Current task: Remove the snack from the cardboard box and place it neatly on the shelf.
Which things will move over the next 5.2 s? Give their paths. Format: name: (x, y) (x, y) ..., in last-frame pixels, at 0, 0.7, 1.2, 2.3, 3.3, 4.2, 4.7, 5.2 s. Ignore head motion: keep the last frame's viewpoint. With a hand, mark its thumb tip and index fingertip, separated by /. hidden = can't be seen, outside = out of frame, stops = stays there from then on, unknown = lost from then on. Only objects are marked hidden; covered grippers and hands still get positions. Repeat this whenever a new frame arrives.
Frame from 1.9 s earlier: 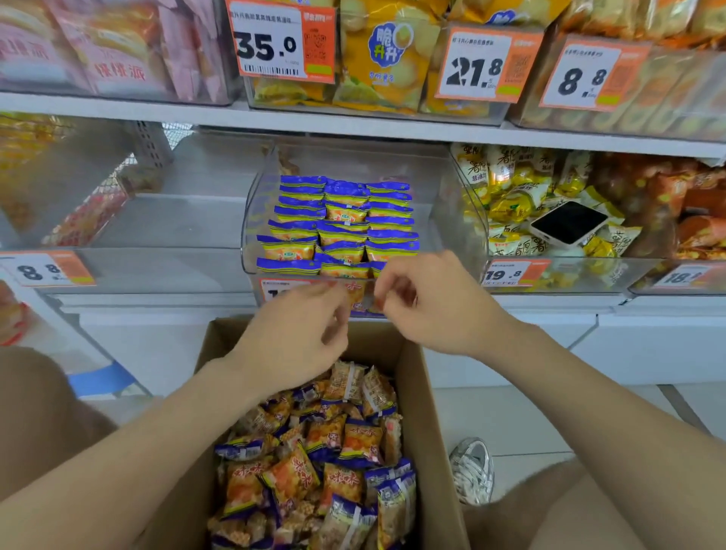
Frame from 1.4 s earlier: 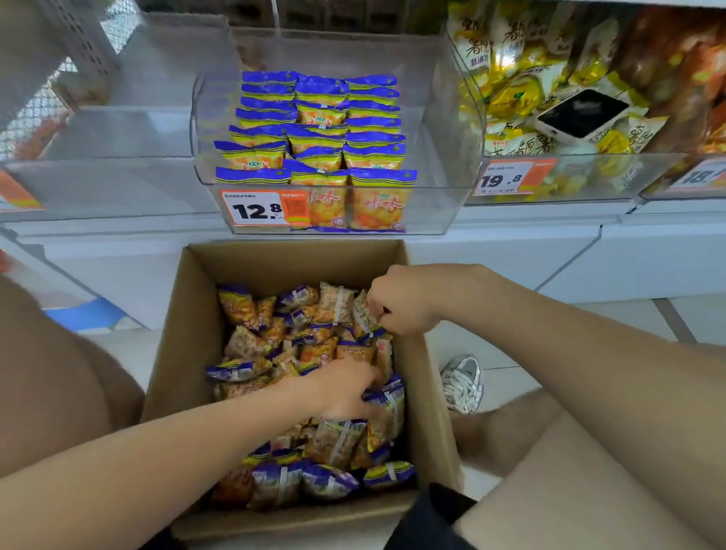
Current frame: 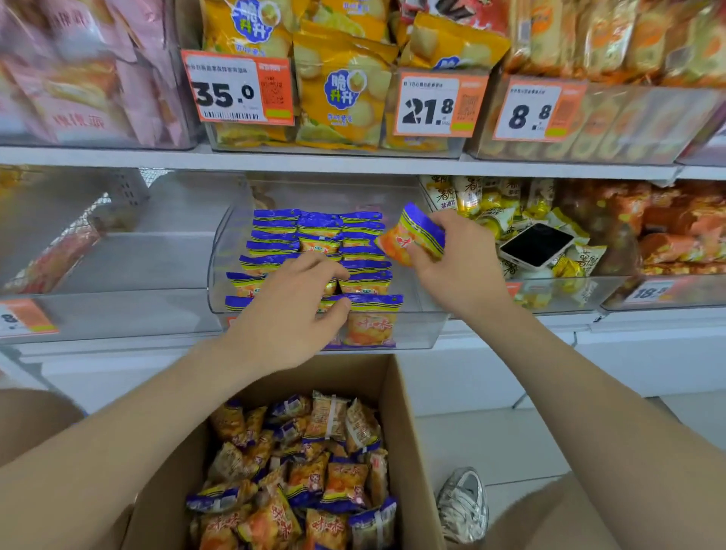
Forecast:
orange snack packet with blue edges: (411, 236) (383, 225) (388, 234) (391, 226) stops
orange snack packet with blue edges: hidden hidden hidden (353, 483) (357, 292) (393, 240) (390, 246) (397, 248)
left hand: (350, 299)/(350, 275) (358, 314)/(320, 302) (346, 298)/(330, 287) (318, 499)/(356, 486) (358, 311)/(358, 265) (350, 302)/(350, 269) (349, 303)/(347, 275) (353, 398)/(346, 399)
right hand: (410, 244)/(422, 230) (396, 216)/(393, 213) (395, 242)/(393, 237) (368, 411)/(381, 416) (369, 265)/(362, 290) (402, 231)/(404, 216) (405, 241)/(397, 228) (361, 372)/(355, 375)

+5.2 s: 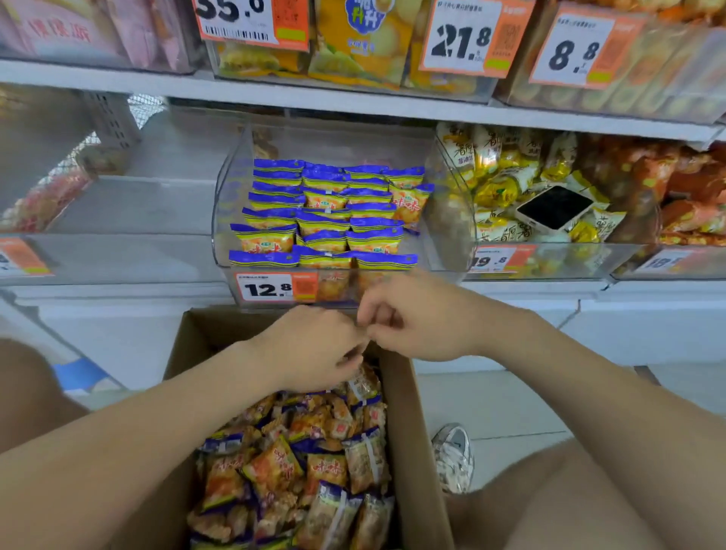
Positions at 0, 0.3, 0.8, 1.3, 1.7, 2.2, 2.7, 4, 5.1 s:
orange snack packet with blue edges: hidden hidden (333, 389) (374, 325) (382, 265) (406, 199) (409, 218) (416, 210) (416, 210)
orange snack packet with blue edges: hidden hidden hidden hidden hidden hidden hidden (353, 392) (412, 233)
left hand: (361, 354)/(353, 355) (318, 396)/(344, 360) (321, 426)/(344, 374) (363, 328)/(368, 304) (379, 248)/(371, 220) (355, 252)/(350, 220) (355, 255)/(346, 229) (360, 419)/(361, 349) (346, 260)/(338, 239)
right hand: (372, 328)/(365, 331) (388, 378)/(393, 381) (383, 357)/(385, 348) (379, 309)/(370, 287) (383, 263)/(381, 233) (416, 197)/(419, 175) (428, 208)/(414, 191) (367, 354)/(392, 360) (419, 222)/(418, 204)

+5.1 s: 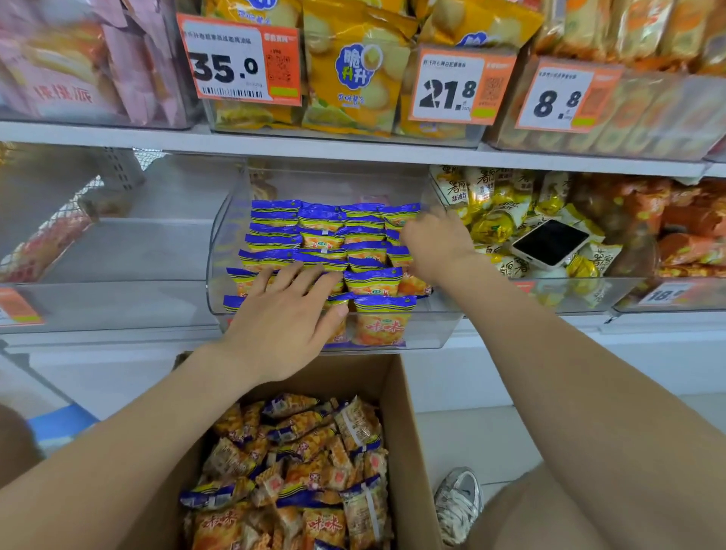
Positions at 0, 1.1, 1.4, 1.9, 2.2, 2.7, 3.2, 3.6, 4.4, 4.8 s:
orange snack packet with blue edges: hidden outside (356, 502) (361, 310) (380, 295) (412, 286) (417, 283) stops
orange snack packet with blue edges: hidden hidden hidden hidden hidden hidden hidden (369, 517) (370, 428) (370, 329)
left hand: (341, 303)/(333, 280) outside/(330, 540) (359, 470)/(355, 464) (327, 292)/(337, 309) (353, 290)/(356, 282) (335, 337)/(343, 288) (345, 373)/(339, 370) (340, 535)/(369, 492) (332, 399)/(357, 392) (341, 327)/(348, 307)
right hand: (415, 259)/(413, 241) (380, 455)/(395, 450) (383, 442)/(391, 420) (365, 322)/(370, 306) (381, 287)/(377, 266) (431, 282)/(429, 278) (391, 293)/(386, 293) (384, 459)/(404, 457) (406, 464)/(367, 395) (380, 289)/(370, 292)

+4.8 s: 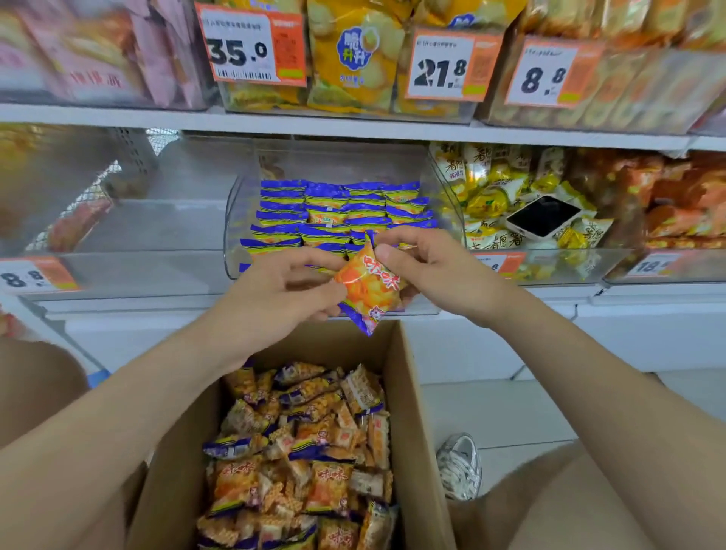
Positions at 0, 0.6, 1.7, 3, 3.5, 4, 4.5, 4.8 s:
orange snack packet with blue edges: (369, 285) (427, 232) (425, 276) stops
orange snack packet with blue edges: hidden hidden hidden (212, 259) (253, 168) (255, 163) (249, 161) (249, 161)
left hand: (344, 283)/(350, 267) (348, 284)/(353, 254) (257, 425)/(271, 414) (238, 268)/(247, 260) (236, 239)/(217, 223) (245, 239)/(228, 235) (224, 230)/(205, 214) (235, 365)/(228, 371)
right hand: (378, 251)/(370, 254) (424, 233)/(423, 195) (320, 408)/(308, 415) (273, 255)/(294, 225) (287, 184)/(300, 189) (286, 169)/(295, 173) (289, 190)/(290, 187) (238, 313)/(243, 322)

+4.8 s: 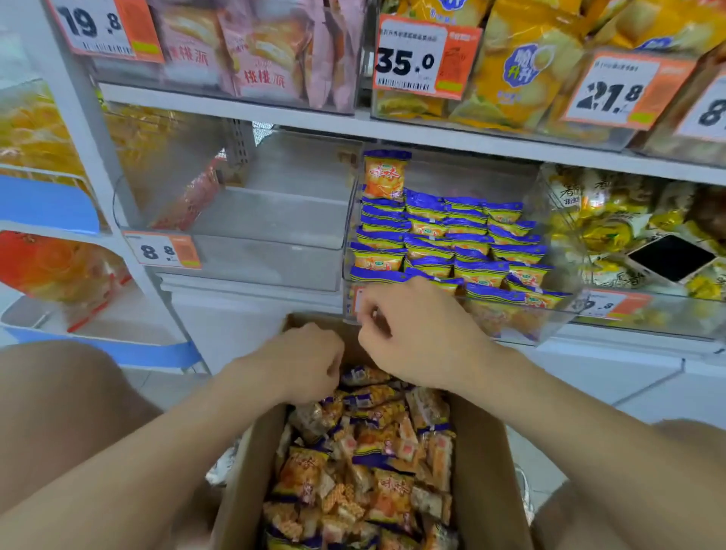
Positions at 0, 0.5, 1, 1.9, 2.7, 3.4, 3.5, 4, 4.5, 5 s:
orange snack packet with blue edges: (322, 376) (344, 387) (369, 399) (412, 197) (386, 184) (393, 176) stops
orange snack packet with blue edges: hidden hidden hidden (312, 407) (312, 407) (346, 410) (350, 410) (369, 412) (407, 298) (399, 255)
left hand: (335, 365)/(329, 370) (307, 400)/(329, 367) (370, 391)/(374, 373) (357, 239)/(347, 205) (360, 246)/(353, 223) (322, 405)/(331, 403) (311, 415)/(328, 407) (367, 390)/(356, 396) (378, 282)/(380, 306) (392, 261)/(365, 235)
right hand: (366, 318)/(367, 328) (396, 397)/(396, 393) (412, 382)/(416, 377) (417, 202)/(427, 206) (400, 200)/(393, 188) (403, 387)/(407, 390) (405, 388)/(409, 391) (402, 393)/(406, 378) (409, 295)/(406, 268) (407, 251)/(401, 249)

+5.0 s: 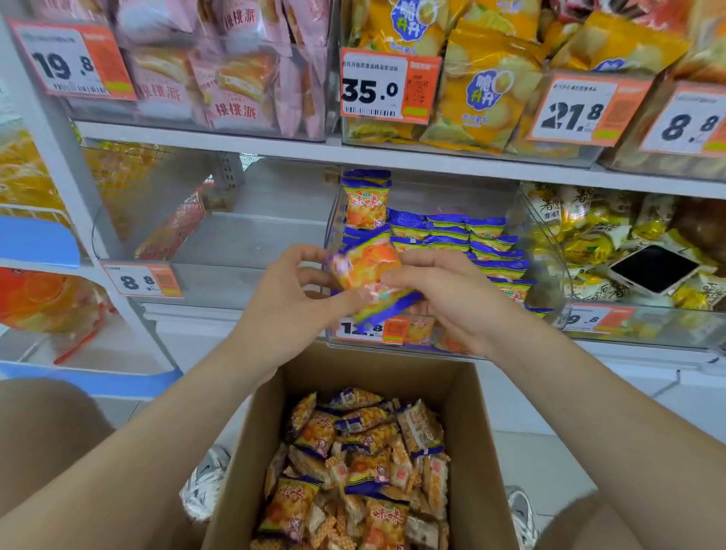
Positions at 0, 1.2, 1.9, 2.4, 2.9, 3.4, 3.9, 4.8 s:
orange snack packet with blue edges: (372, 279) (368, 220) stops
orange snack packet with blue edges: (301, 414) (301, 414) hidden hidden (338, 449) (383, 386) (397, 237) (362, 237)
left hand: (365, 286)/(339, 260) (332, 272)/(328, 246) (331, 414)/(329, 415) (320, 448)/(303, 387) (331, 465)/(332, 422) (378, 411)/(386, 369) (336, 276)/(312, 239) (333, 284)/(318, 258)
right hand: (381, 275)/(375, 272) (374, 224)/(389, 195) (383, 398)/(371, 408) (393, 403)/(392, 411) (395, 414)/(388, 416) (400, 386)/(423, 383) (391, 240)/(416, 217) (377, 244)/(378, 207)

